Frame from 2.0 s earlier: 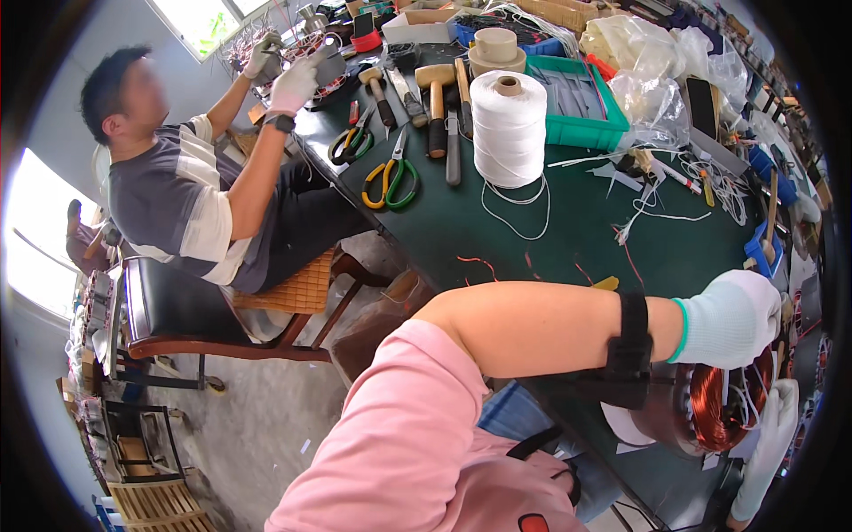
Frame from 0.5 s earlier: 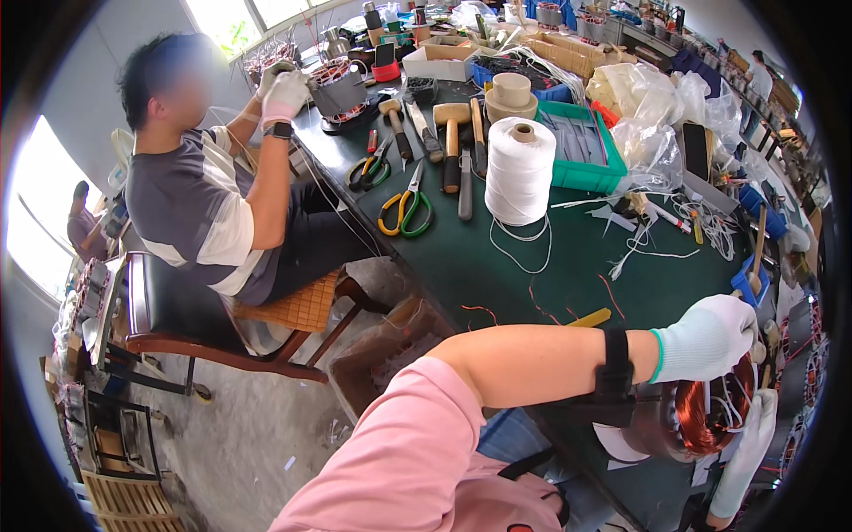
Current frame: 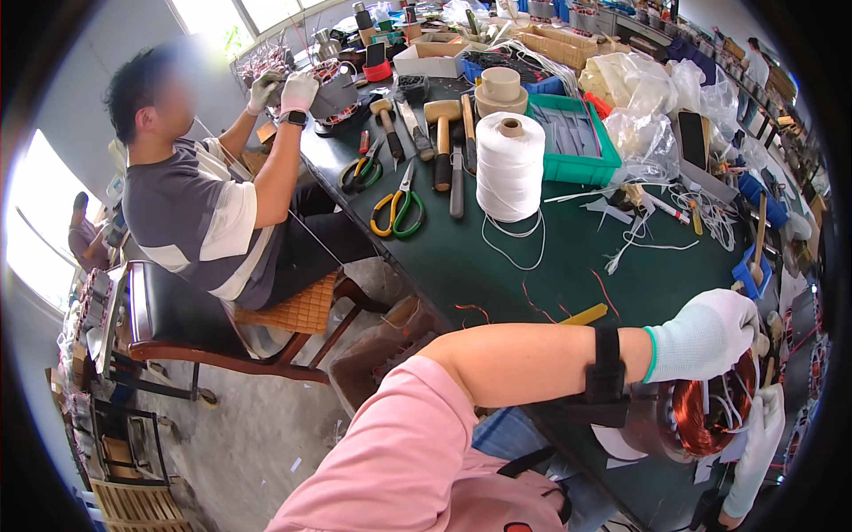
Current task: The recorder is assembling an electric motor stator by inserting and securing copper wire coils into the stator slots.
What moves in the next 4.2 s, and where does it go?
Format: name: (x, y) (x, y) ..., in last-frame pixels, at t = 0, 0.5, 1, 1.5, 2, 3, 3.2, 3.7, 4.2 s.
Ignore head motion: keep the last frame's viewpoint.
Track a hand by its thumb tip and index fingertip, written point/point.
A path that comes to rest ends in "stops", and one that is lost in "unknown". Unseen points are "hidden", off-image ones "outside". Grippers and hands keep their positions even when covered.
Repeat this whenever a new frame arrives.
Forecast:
motor stator with copper coils: (690, 410) (690, 410) (687, 405) (684, 391) (689, 397) (685, 409) (681, 421) (677, 433) (679, 411)
white insulation paper piece: hidden hidden hidden (745, 390) (751, 398) (762, 385) (758, 386) (765, 377) (757, 378)

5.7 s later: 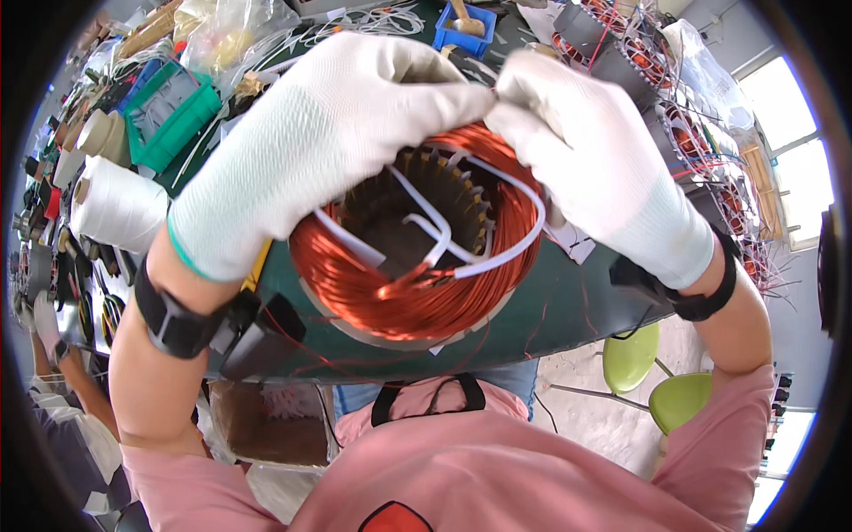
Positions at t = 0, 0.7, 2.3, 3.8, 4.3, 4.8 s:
motor stator with copper coils: (415, 233) (424, 230) (428, 232) (441, 230) (432, 218) (401, 215)
yellow-handled needle-nose pliers: hidden hidden (768, 235) (576, 288) (642, 179) (599, 124)
left hand: (469, 96)/(447, 99) (462, 91)/(441, 103) (437, 122)/(434, 118) (489, 118)/(460, 129) (432, 12)/(435, 35) (501, 243)/(519, 195)
right hand: (498, 111)/(509, 116) (514, 114)/(519, 131) (732, 226)/(678, 207) (578, 332)/(556, 273) (653, 201)/(612, 134) (609, 156)/(535, 115)

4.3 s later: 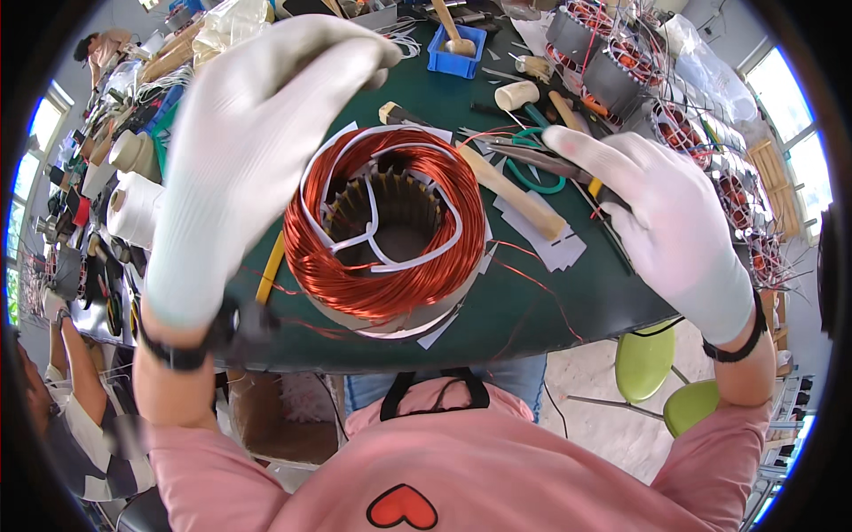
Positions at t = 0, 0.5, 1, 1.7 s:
yellow-handled needle-nose pliers: (583, 177) (517, 133) (550, 215) (548, 234)
left hand: (366, 66)/(383, 78) (467, 248)/(476, 204) (447, 259)/(471, 210) (420, 290)/(452, 250)
right hand: (620, 199)/(565, 139) (564, 160)/(483, 131) (537, 241)/(517, 187) (543, 101)/(548, 94)

